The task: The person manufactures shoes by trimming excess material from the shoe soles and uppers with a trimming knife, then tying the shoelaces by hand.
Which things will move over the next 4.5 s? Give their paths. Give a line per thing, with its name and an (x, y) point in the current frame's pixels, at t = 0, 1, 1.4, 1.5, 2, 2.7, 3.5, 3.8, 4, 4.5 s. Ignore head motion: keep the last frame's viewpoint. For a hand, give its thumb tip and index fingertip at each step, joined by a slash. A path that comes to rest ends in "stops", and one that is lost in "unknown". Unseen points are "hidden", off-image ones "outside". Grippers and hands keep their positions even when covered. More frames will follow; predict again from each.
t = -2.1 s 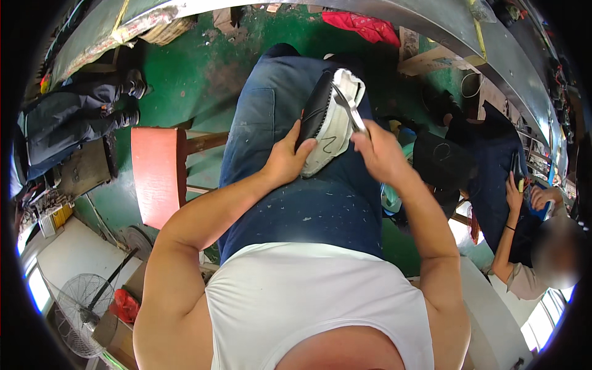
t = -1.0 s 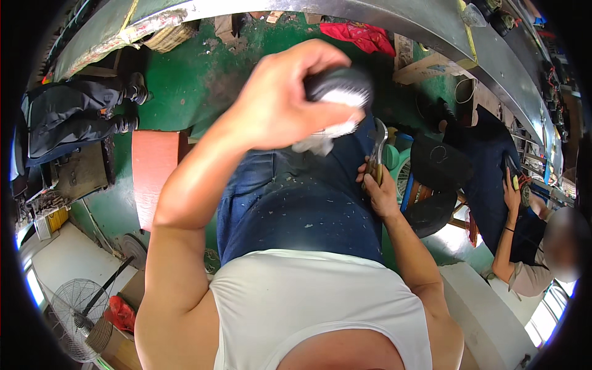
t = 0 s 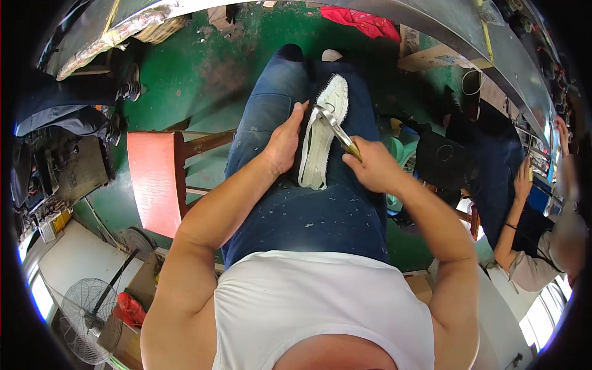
black shoe with white insole and orange laces: (322, 131) (330, 131) (328, 132) (326, 132) (327, 133) (330, 120) (332, 127) stops
metal lasting pliers with yellow handles: (339, 132) (371, 149) (363, 108) (362, 117) (344, 151) (344, 145) (347, 161) (345, 182) (354, 183) (358, 193)
left hand: (303, 104)/(318, 103) (344, 111)/(338, 106) (346, 118)/(341, 112) (345, 119)/(341, 115) (346, 119)/(343, 120) (337, 113)/(338, 101) (339, 130)/(335, 107) (339, 131)/(325, 100) (330, 151)/(316, 110) (324, 154)/(311, 112)
right hand: (346, 157)/(350, 150) (373, 164)/(362, 168) (368, 127)/(369, 142) (370, 134)/(371, 147) (372, 170)/(371, 139) (347, 163)/(350, 154) (354, 183)/(356, 177) (359, 197)/(363, 191) (360, 201)/(365, 202) (369, 213)/(372, 207)

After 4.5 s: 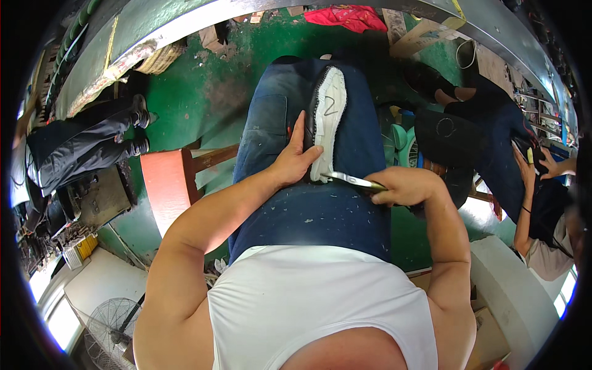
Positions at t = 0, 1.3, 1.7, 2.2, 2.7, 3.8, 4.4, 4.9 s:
black shoe with white insole and orange laces: (326, 123) (303, 125) (311, 118) (302, 125) (307, 124) (285, 116) (320, 118) (312, 116)
metal lasting pliers with yellow handles: (356, 181) outside stops
left hand: (320, 150)/(302, 112) (278, 112)/(294, 111) (271, 113)/(275, 108) (288, 96)/(291, 100) (299, 100)/(299, 94) (267, 112)/(277, 110) (302, 113)/(308, 111) (265, 116)/(269, 102)
right hand: (371, 200)/(374, 195) (334, 110)/(344, 110) (336, 111)/(329, 116) (299, 114)/(312, 116) (314, 103)/(304, 103) (292, 113)/(290, 111) (314, 118)/(317, 119) (303, 163)/(332, 113)

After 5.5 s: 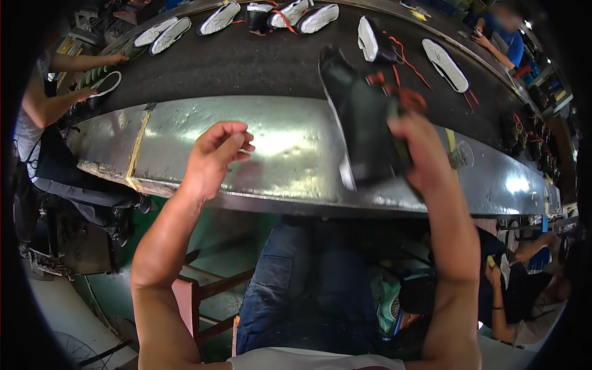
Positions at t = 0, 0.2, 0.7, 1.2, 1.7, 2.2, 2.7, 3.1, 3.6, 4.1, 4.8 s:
black shoe with white insole and orange laces: (365, 120) (364, 61) (352, 66) (352, 66) hidden hidden hidden hidden hidden hidden hidden
metal lasting pliers with yellow handles: (411, 163) (411, 163) (400, 177) (393, 163) (405, 237) (360, 310) (342, 316) (327, 291) (326, 282) (356, 300) (366, 260)
black shoe with white insole and orange laces: (318, 18) (318, 18) (325, 22) (253, 66) (320, 301) (329, 308) (314, 324) (306, 312) (306, 307) (315, 295) (328, 308)
left hand: (243, 135)/(249, 129) (288, 76)/(287, 75) (324, 22)/(303, 25) (210, 111)/(235, 101) (301, 319)/(292, 287) (320, 272)/(319, 240) (315, 294)/(319, 268) (306, 281)/(310, 261) (306, 277)/(308, 253) (318, 266)/(322, 253) (321, 262)/(314, 255)
right hand: (390, 124)/(376, 106) (360, 60)/(370, 55) (403, 203)/(414, 175) (398, 193)/(414, 165) (402, 264)/(413, 246) (351, 329)/(348, 320) (342, 333)/(333, 325) (333, 310)/(336, 299) (333, 298)/(336, 298) (354, 302)/(345, 300) (358, 280)/(356, 270)

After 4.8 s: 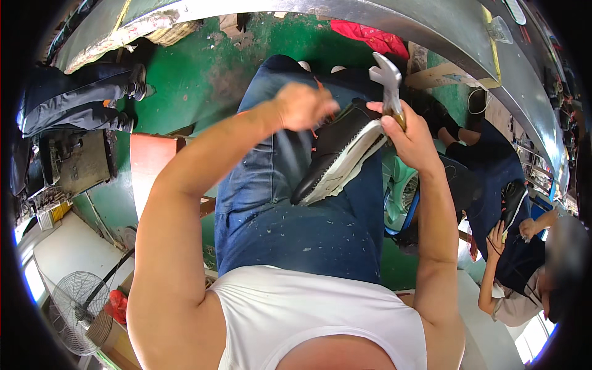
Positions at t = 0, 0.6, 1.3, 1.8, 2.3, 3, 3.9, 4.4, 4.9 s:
metal lasting pliers with yellow handles: (391, 94) (362, 144) (338, 159) (348, 146) (366, 142) (347, 145) (363, 155) (350, 151) (363, 158)
black shoe with white insole and orange laces: (340, 153) (325, 147) (330, 148) (328, 137) (326, 137) (331, 141) (333, 145) (329, 144) (333, 143)
left hand: (333, 99)/(324, 93) (303, 140)/(312, 138) (306, 141)/(323, 131) (305, 123)/(309, 117) (320, 138)/(329, 112) (317, 170)/(306, 129) (324, 108)/(337, 114) (330, 116)/(331, 115) (347, 124)/(342, 118)
right hand: (381, 115)/(377, 107) (363, 159)/(368, 151) (360, 185)/(366, 176) (356, 166)/(361, 151) (371, 167)/(376, 162) (354, 163)/(358, 162) (373, 180)/(376, 154) (349, 170)/(356, 168) (364, 171)/(358, 179)

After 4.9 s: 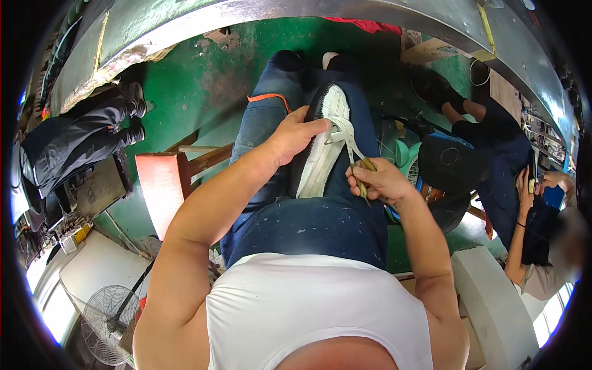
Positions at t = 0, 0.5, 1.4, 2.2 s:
metal lasting pliers with yellow handles: (353, 153) (347, 110) (348, 162) (342, 197)
left hand: (331, 121)/(328, 113) (334, 129)/(326, 118) (329, 143)/(332, 118) (317, 174)/(297, 129)
right hand: (355, 166)/(350, 173) (354, 130)/(365, 137) (362, 167)/(365, 157) (361, 213)/(368, 208)

